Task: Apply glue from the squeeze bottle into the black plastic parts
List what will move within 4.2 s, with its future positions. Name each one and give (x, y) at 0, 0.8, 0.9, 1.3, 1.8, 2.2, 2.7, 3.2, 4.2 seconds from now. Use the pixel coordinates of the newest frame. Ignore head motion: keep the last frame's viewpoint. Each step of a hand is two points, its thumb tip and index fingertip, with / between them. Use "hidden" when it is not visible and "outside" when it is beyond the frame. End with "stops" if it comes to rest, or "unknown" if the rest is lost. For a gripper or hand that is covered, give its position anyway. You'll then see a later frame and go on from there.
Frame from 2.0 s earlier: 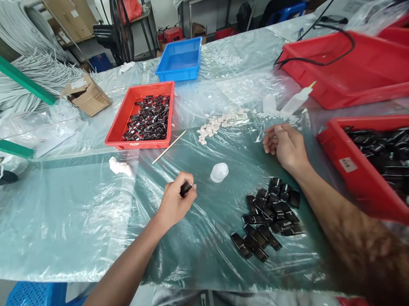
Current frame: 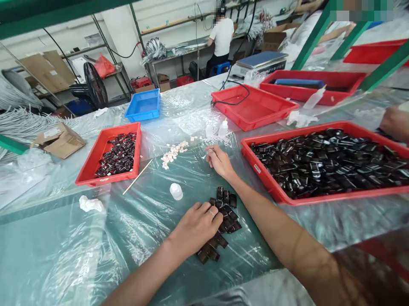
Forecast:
translucent squeeze glue bottle: (176, 191) (176, 195) (177, 198) (177, 194) (174, 198) (169, 201) (171, 204) (170, 206) (173, 195)
left hand: (211, 221)/(220, 222) (156, 204)/(161, 202) (154, 203)/(158, 201) (154, 204)/(158, 201) (156, 207)/(161, 202) (155, 207)/(159, 203) (158, 209)/(161, 206) (157, 209)/(162, 206) (156, 209)/(156, 205)
right hand: (207, 149)/(205, 152) (181, 199)/(179, 193) (182, 199)/(180, 194) (180, 198)/(178, 190) (177, 202)/(172, 194) (174, 205)/(167, 197) (178, 206)/(166, 199) (178, 209)/(162, 202) (174, 197)/(172, 190)

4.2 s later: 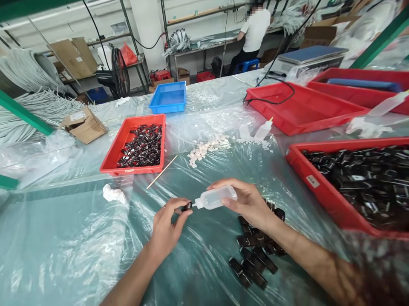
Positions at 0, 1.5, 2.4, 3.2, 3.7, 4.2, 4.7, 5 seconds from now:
translucent squeeze glue bottle: (217, 198) (220, 210) (218, 212) (218, 213) (219, 215) (222, 215) (223, 220) (231, 198)
black plastic part: (186, 207) (183, 215) (186, 213) (188, 214) (189, 215) (191, 216) (192, 215) (187, 212)
left hand: (189, 211)/(190, 206) (187, 212)/(189, 212) (185, 214)/(194, 206) (186, 215)/(194, 208) (185, 216)/(195, 207) (186, 217)/(196, 210) (187, 217)/(198, 209) (184, 214)/(193, 207)
right hand: (217, 201)/(212, 192) (220, 213)/(214, 202) (219, 217)/(213, 205) (222, 221)/(213, 208) (223, 220)/(215, 209) (226, 223)/(217, 210) (227, 226)/(216, 220) (232, 201)/(229, 191)

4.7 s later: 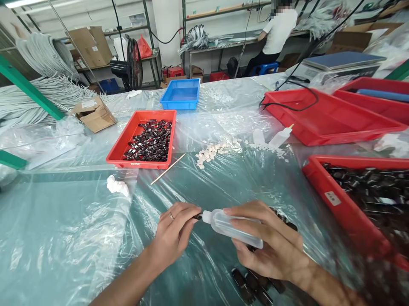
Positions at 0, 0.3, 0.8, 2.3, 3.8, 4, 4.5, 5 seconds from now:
translucent squeeze glue bottle: (233, 228) (244, 205) (232, 196) (226, 216) (211, 205) stops
black plastic part: (197, 217) (192, 213) (191, 210) (193, 212) (185, 204) (185, 203) (193, 214) (189, 217)
left hand: (192, 218)/(204, 211) (188, 214)/(199, 209) (187, 212)/(197, 208) (190, 213)/(199, 207) (184, 206)/(192, 200) (185, 207)/(193, 200) (194, 217)/(202, 214) (193, 218)/(202, 221)
right hand: (236, 234)/(226, 226) (245, 208)/(243, 196) (237, 199)/(231, 189) (226, 223)/(221, 210) unknown

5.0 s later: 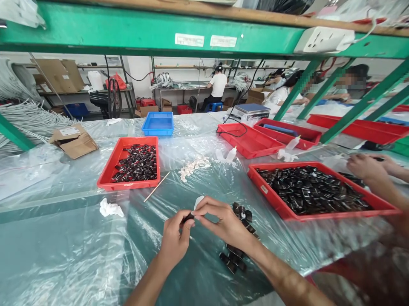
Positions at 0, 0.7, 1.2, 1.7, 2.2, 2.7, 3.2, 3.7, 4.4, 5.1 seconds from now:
black plastic part: (187, 218) (178, 217) (173, 214) (177, 216) (193, 223) (195, 224) (196, 227) (193, 223) (168, 214) hidden
left hand: (191, 217)/(197, 219) (186, 211)/(181, 222) (179, 208)/(179, 217) (184, 217)/(182, 218) (197, 227)/(198, 224) (202, 228)/(199, 226) (202, 231)/(203, 225) (202, 229)/(197, 224) (175, 210)/(172, 211) (178, 185)/(176, 192)
right hand: (196, 215)/(192, 219) (214, 169)/(214, 171) (217, 155)/(219, 152) unknown

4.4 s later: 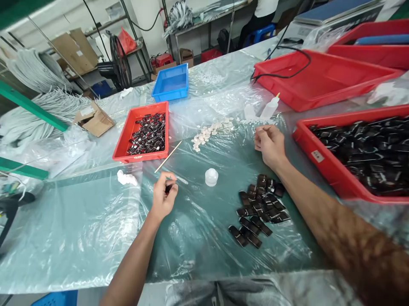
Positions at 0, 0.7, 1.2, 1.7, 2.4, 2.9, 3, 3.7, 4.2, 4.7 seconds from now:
translucent squeeze glue bottle: (211, 178) (211, 178) (211, 178) (208, 171) (208, 183) (210, 186) (211, 186) (211, 190) stops
left hand: (176, 183)/(174, 183) (172, 158)/(174, 166) (229, 238)/(243, 233) unknown

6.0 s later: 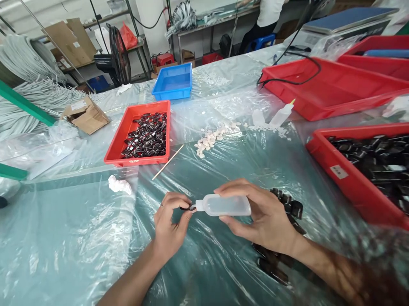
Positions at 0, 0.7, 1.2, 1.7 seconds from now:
translucent squeeze glue bottle: (224, 206) (230, 213) (235, 202) (224, 176)
left hand: (191, 206)/(189, 209) (192, 208)/(194, 209) (191, 207)/(194, 209) (189, 205)/(189, 200)
right hand: (221, 212)/(219, 200) (225, 216)/(221, 206) (228, 208)/(229, 194) (221, 182)/(218, 171)

